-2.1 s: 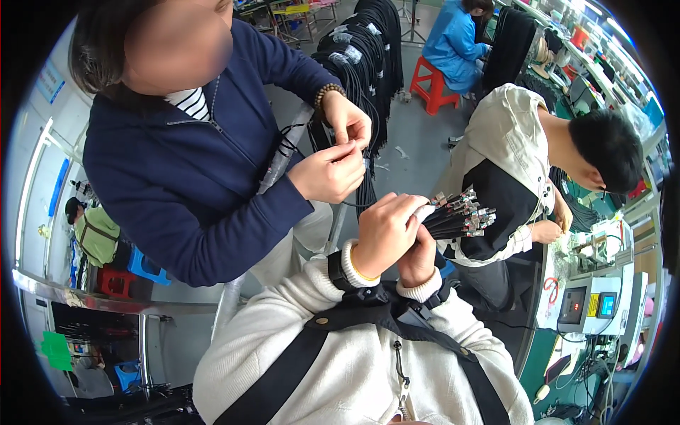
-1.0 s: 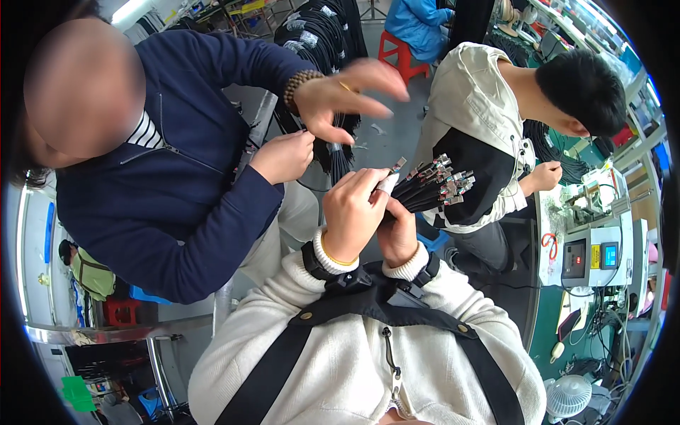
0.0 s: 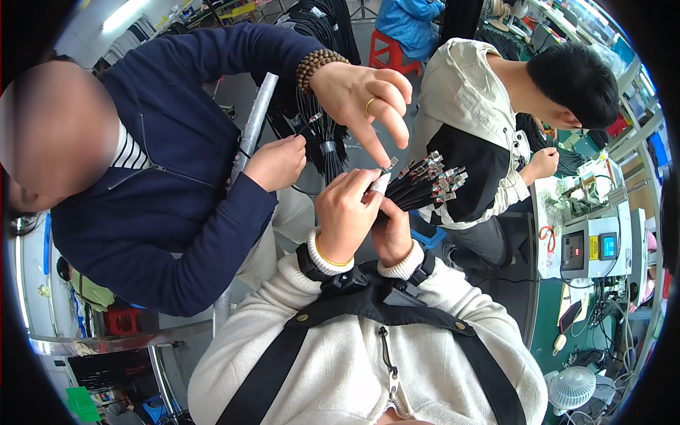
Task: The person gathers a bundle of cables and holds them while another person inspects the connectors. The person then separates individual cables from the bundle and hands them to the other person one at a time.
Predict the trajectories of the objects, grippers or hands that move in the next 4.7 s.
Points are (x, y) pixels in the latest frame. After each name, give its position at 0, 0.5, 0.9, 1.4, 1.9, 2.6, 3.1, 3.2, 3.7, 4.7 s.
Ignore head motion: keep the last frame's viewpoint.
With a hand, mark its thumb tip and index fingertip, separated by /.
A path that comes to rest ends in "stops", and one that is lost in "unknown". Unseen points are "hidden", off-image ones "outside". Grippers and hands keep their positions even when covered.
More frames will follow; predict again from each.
bundle of black cables with metal connectors: (412, 190) (416, 191) (417, 194) (421, 193) (442, 226) (478, 264) (450, 220) (443, 205) (440, 183) (441, 173)
left hand: (376, 182)/(375, 177) (380, 185)/(378, 179) (380, 191)/(382, 181) (391, 187)/(394, 176) (402, 206)/(401, 198) (455, 253)/(445, 246) (421, 204)/(406, 196) (413, 188)/(397, 180) (403, 165)/(407, 157) (372, 178)/(376, 172)
right hand: (381, 197)/(367, 191) (379, 200)/(371, 191) (377, 204)/(375, 191) (379, 201)/(375, 188) (405, 232)/(407, 218) (449, 268)/(449, 260) (416, 223)/(417, 209) (407, 208)/(408, 194) (404, 185)/(402, 177) (403, 171)/(405, 175)

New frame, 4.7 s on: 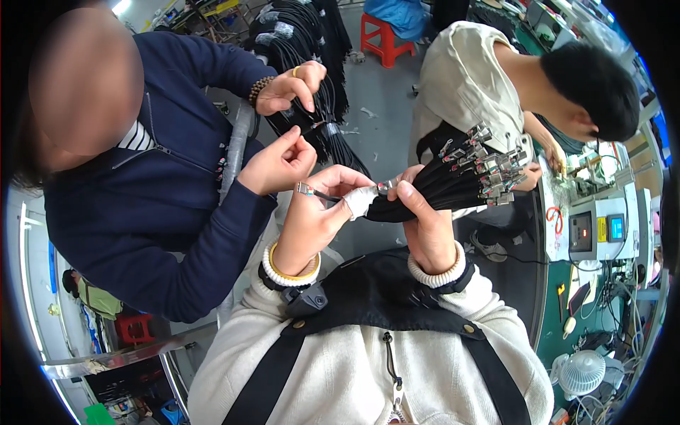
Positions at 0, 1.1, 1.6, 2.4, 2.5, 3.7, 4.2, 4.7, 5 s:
bundle of black cables with metal connectors: (448, 185) (413, 162) (402, 136) (404, 140) (404, 141) (403, 138) (403, 153) (411, 167) (415, 173)
left hand: (367, 196)/(371, 186) (341, 189)/(338, 172) (326, 166)/(324, 150) (336, 158)/(344, 156) (336, 159)/(343, 157) (347, 163)/(353, 159) (342, 176)/(347, 173) (341, 185)/(347, 183) (343, 190)/(352, 189)

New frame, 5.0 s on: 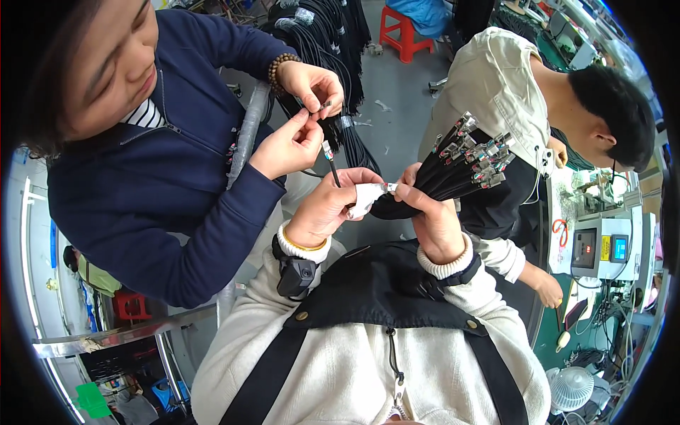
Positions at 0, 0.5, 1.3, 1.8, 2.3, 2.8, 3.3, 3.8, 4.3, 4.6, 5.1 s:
bundle of black cables with metal connectors: (446, 176) (445, 183) (453, 187) (468, 203) (482, 198) (475, 210) (441, 218) (423, 224) (423, 177) (420, 169) (413, 188)
left hand: (370, 189)/(378, 188) (381, 203)/(381, 192) (389, 200)/(394, 195) (405, 220)/(408, 213) (422, 216)/(423, 209) (409, 242)/(414, 235) (399, 287)/(408, 284) (394, 291)/(392, 288) (388, 234)/(390, 232) (389, 223)/(390, 222) (379, 239)/(386, 235)
right hand: (400, 192)/(411, 186) (399, 196)/(411, 189) (413, 193)/(419, 191) (425, 215)/(434, 211) (441, 208)/(450, 205) (437, 219)/(441, 218) (413, 230)/(419, 224) (394, 236)/(398, 232) (393, 186)/(398, 184) (392, 179)/(397, 176) (386, 198)/(390, 195)

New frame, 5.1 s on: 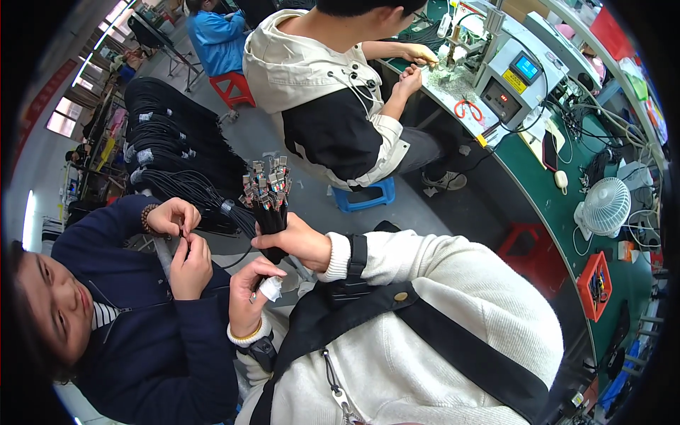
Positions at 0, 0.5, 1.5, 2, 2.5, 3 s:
bundle of black cables with metal connectors: (270, 212) (274, 222) (287, 222) (287, 216) stops
left hand: (276, 284)/(279, 275) (274, 279)/(268, 266) (276, 240)/(268, 235) (273, 231)/(266, 227) stops
right hand: (255, 243)/(257, 237) (259, 252)/(262, 245) (279, 258)/(265, 239) (279, 250)/(268, 234) (280, 247)/(269, 232) (284, 246)/(271, 232)

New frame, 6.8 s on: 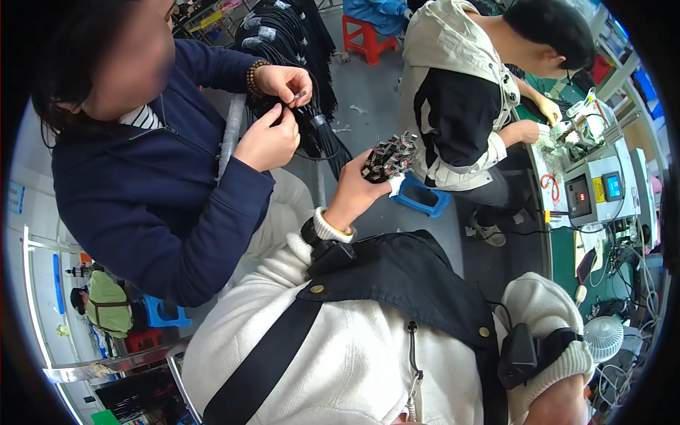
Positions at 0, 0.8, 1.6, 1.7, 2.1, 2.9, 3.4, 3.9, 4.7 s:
bundle of black cables with metal connectors: (380, 166) (381, 166) (393, 157) (409, 161) (426, 160) (443, 210) (446, 215) (441, 186) (439, 156)
left hand: (394, 182)/(393, 160) (394, 185)/(392, 167) (403, 173)/(394, 154) (416, 177)/(405, 153) (435, 175)/(421, 153) (440, 218)/(435, 194) (441, 220)/(444, 197) (434, 201)/(434, 172) (428, 139)/(421, 135)

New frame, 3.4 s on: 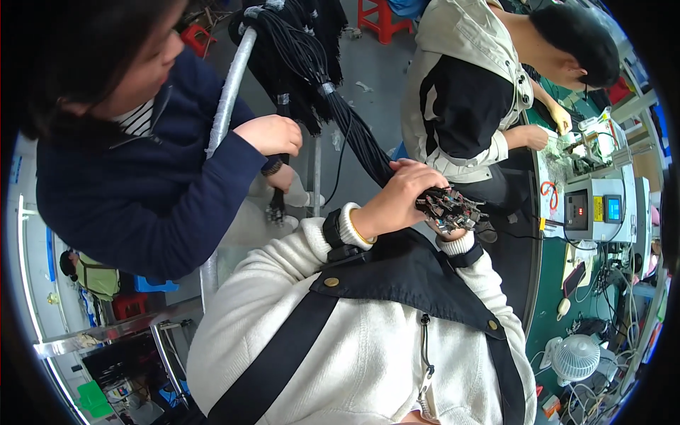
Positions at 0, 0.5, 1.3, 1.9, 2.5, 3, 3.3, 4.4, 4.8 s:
bundle of black cables with metal connectors: (440, 204) (439, 174) (440, 144) (442, 152) (434, 161) (433, 169) (433, 173) (429, 172) (427, 176)
left hand: (434, 209)/(440, 186) (429, 189)/(432, 159) (429, 125)/(423, 119) (435, 122)/(438, 107) (423, 117)/(430, 105) (426, 114)/(434, 106) (424, 115)/(438, 113) (424, 109)/(439, 131) (425, 116)/(435, 136)
right hand: (427, 211)/(422, 187) (404, 194)/(410, 166) (408, 161)/(415, 128) (408, 167)/(420, 133) (403, 175)/(402, 156) (402, 180)/(397, 172) (400, 187)/(396, 177) (398, 187)/(396, 179) (395, 193)/(394, 180)

